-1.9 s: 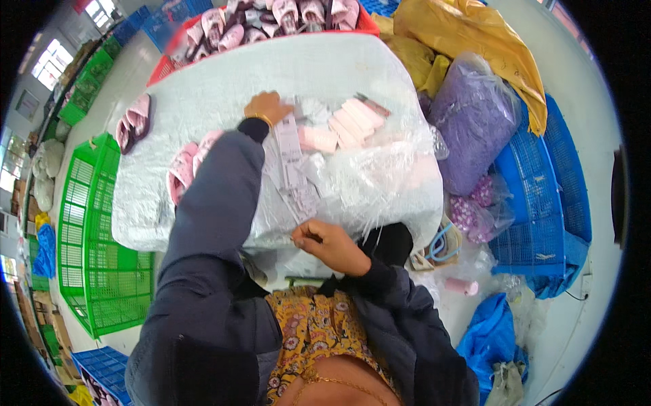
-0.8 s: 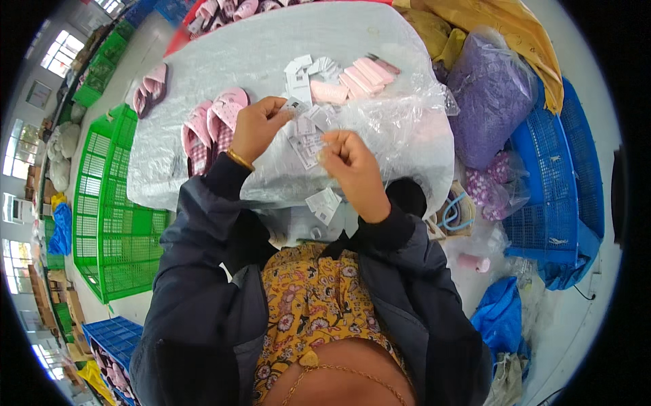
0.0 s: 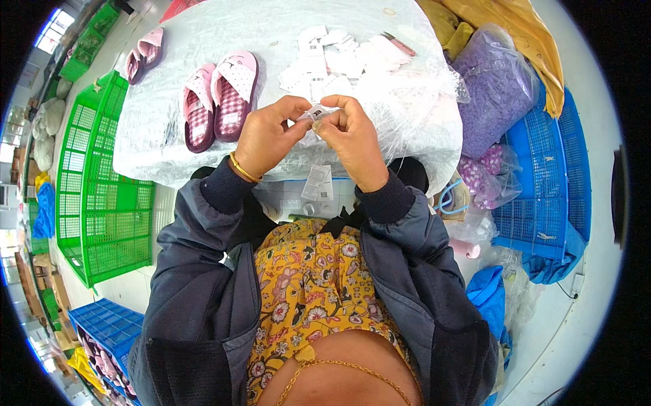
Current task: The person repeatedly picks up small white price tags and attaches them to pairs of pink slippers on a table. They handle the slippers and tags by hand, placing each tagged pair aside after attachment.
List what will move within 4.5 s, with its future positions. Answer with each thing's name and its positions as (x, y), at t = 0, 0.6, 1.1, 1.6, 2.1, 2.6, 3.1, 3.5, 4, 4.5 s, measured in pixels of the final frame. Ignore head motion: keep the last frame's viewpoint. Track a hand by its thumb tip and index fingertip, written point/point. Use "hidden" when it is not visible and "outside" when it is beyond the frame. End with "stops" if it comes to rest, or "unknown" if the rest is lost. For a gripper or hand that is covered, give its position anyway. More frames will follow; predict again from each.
pair of pink slippers: (219, 99) (219, 99) (221, 102) (250, 109) (250, 110) (250, 111) (249, 111) stops
pink and white tags on a plastic string: (318, 184) (305, 185) (274, 181) (258, 169) (271, 173) (272, 173) (273, 172) (280, 167) (271, 167) (277, 170)
small white price tag: (316, 113) (294, 148) hidden hidden hidden hidden hidden hidden hidden hidden
left hand: (306, 123)/(305, 107) (284, 135)/(282, 133) (210, 99)/(223, 85) (235, 102)/(246, 86) (245, 88)/(245, 85) (243, 94)/(250, 91) (246, 94)/(251, 92) (241, 84)/(245, 80) (227, 111)/(232, 106) (231, 117)/(237, 105)
right hand: (317, 126)/(325, 108) (306, 145)/(313, 126) (284, 151)/(281, 145) (265, 108)/(261, 107) (262, 99)/(267, 90) (261, 105)/(264, 94) (255, 102)/(263, 91) (253, 92)/(255, 89) (260, 78)/(258, 77) (255, 115)/(251, 100)

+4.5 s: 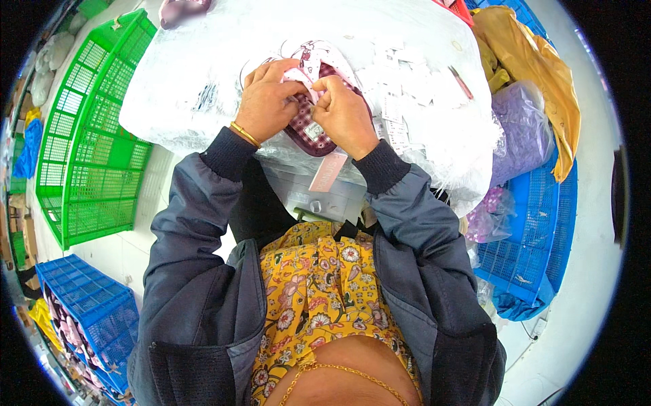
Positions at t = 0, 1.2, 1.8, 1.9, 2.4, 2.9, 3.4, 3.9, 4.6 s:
pair of pink slippers: (310, 96) (312, 98) (316, 96) (315, 97) (310, 86) (304, 78) stops
pink and white tags on a plastic string: (328, 173) (329, 173) (321, 168) (321, 172) (341, 128) (333, 129) stops
left hand: (290, 101)/(301, 91) (293, 82)/(294, 79) (294, 81)/(294, 77) (294, 82)/(294, 79) (312, 93)/(315, 88) (316, 91)/(320, 90) (322, 100)/(327, 99) (323, 101)/(329, 98) (325, 104)/(330, 96)
right hand: (318, 108)/(319, 90) (336, 134)/(340, 123) (335, 155)/(339, 152) (339, 155)/(341, 152) (358, 103)/(360, 98) (343, 103)/(347, 98) (342, 102)/(345, 95) (340, 103)/(343, 96) (336, 107)/(340, 103)

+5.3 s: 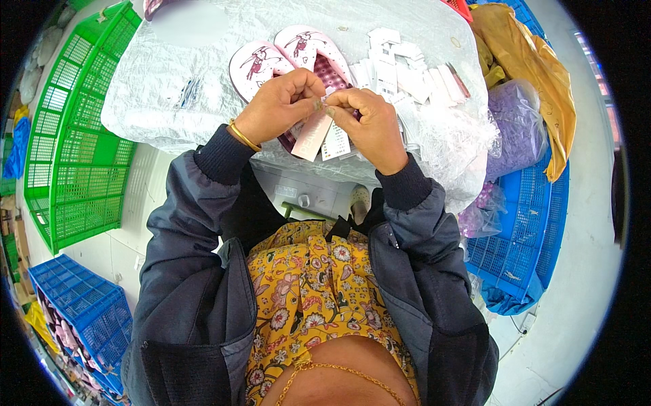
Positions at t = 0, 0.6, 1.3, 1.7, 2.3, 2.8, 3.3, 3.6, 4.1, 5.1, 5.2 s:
pair of pink slippers: (294, 73) (294, 73) (290, 76) (305, 35) hidden hidden hidden hidden hidden hidden hidden
pair of pink slippers: (158, 7) (158, 7) (158, 7) (158, 7) outside outside (215, 35) (268, 70) (272, 67) (264, 68) (264, 68)
pink and white tags on a plastic string: (321, 135) (323, 141) (316, 131) (352, 83) hidden hidden hidden hidden hidden hidden hidden
pink paper tag: hidden hidden hidden hidden hidden hidden hidden hidden (398, 80) (398, 99) (399, 99)
left hand: (316, 103)/(320, 97) (314, 111)/(318, 106) (247, 72)/(246, 65) (213, 79)/(210, 71) (164, 9)/(156, 6) outside (200, 25)/(186, 33) (257, 61)/(245, 60) (257, 78)/(246, 67) (381, 76)/(381, 82) (380, 73)/(379, 79)
right hand: (331, 111)/(333, 104) (330, 115)/(334, 109) (296, 84)/(300, 42) (326, 21)/(327, 2) (312, 31)/(310, 27) (304, 50)/(306, 43) (292, 41)/(297, 34) (347, 69)/(349, 64) (400, 88)/(406, 72) (416, 111)/(416, 107) (429, 117)/(428, 112)

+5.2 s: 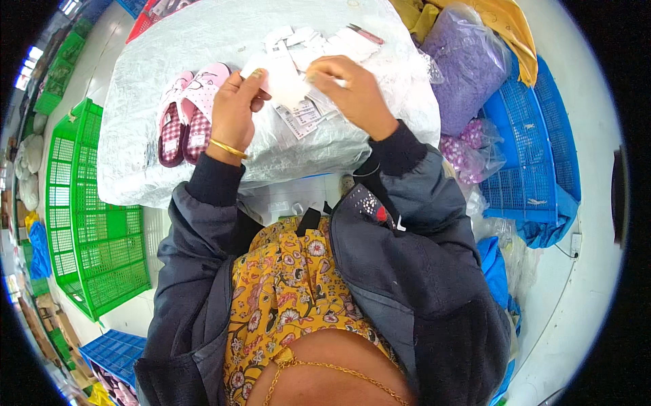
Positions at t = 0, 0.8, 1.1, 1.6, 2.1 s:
pink paper tag: (282, 82) (394, 115) (386, 110) (387, 108) (387, 132)
thin plastic tag string: hidden (383, 155) (382, 159) (391, 166) (411, 154)
left hand: (257, 72)/(262, 77) (396, 95)/(386, 100) (387, 91)/(376, 96) (387, 89)/(377, 96) (385, 118)/(380, 121)
right hand: (312, 81)/(315, 77) (373, 176)/(374, 169) (376, 184)/(377, 174) (385, 196)/(388, 194) (418, 174)/(423, 169)

